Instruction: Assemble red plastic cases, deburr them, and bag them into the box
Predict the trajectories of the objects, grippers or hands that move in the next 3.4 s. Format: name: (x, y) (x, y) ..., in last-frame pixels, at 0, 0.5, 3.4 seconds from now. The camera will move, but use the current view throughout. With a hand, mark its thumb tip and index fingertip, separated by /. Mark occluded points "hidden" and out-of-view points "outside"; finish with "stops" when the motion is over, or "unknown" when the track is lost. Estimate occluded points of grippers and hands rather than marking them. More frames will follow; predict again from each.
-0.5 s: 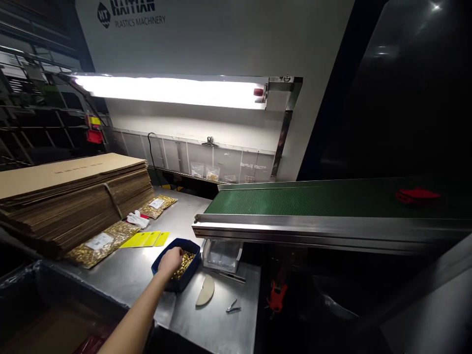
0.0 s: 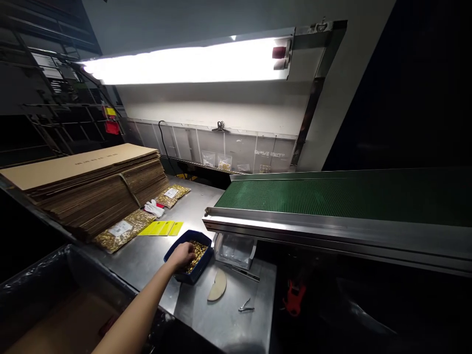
pinch of small brass inserts: (192, 256) (220, 289) (306, 323)
left hand: (199, 250)/(197, 248) (219, 290)/(218, 286) unknown

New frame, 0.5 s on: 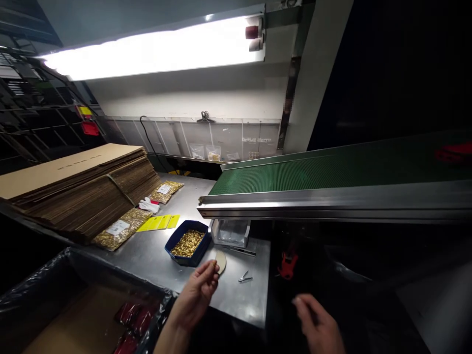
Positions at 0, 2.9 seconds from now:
pinch of small brass inserts: (217, 265) (290, 278)
right hand: (298, 303)/(293, 307) (289, 283)/(290, 280)

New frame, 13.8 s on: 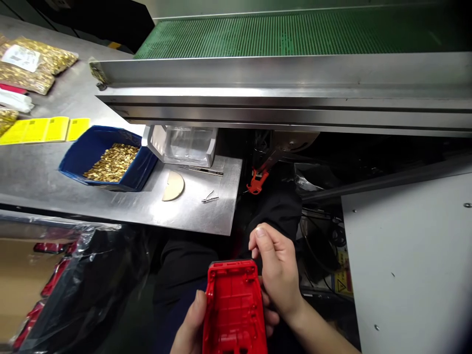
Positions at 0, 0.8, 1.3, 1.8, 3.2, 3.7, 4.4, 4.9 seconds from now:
red plastic case: (234, 311) (234, 311) (247, 317) (232, 334) outside outside outside outside
metal nail clipper: (210, 198) (210, 198) (210, 198) (210, 198) (265, 334) outside outside outside
left hand: (202, 285)/(261, 296) (203, 291)/(259, 297) (220, 311)/(251, 290) (208, 338)/(240, 309) outside outside outside outside
right hand: (257, 228)/(251, 255) (254, 234)/(242, 251) (249, 245)/(235, 243) (218, 212)/(214, 209) outside/(262, 325) outside outside outside

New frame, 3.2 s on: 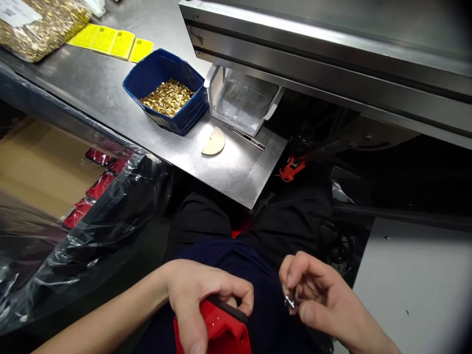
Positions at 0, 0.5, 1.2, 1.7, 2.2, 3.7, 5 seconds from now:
red plastic case: (218, 330) (221, 348) (221, 351) (219, 351) (221, 348) (208, 337) (207, 237)
metal nail clipper: (291, 300) (274, 345) (272, 338) (273, 343) (266, 333) (284, 249) (211, 222)
left hand: outside/(238, 334) outside outside outside outside outside (213, 254)/(226, 219)
right hand: (298, 319)/(290, 292) outside outside/(258, 351) outside (272, 346)/(260, 331) (283, 254)/(275, 250) (215, 233)/(206, 219)

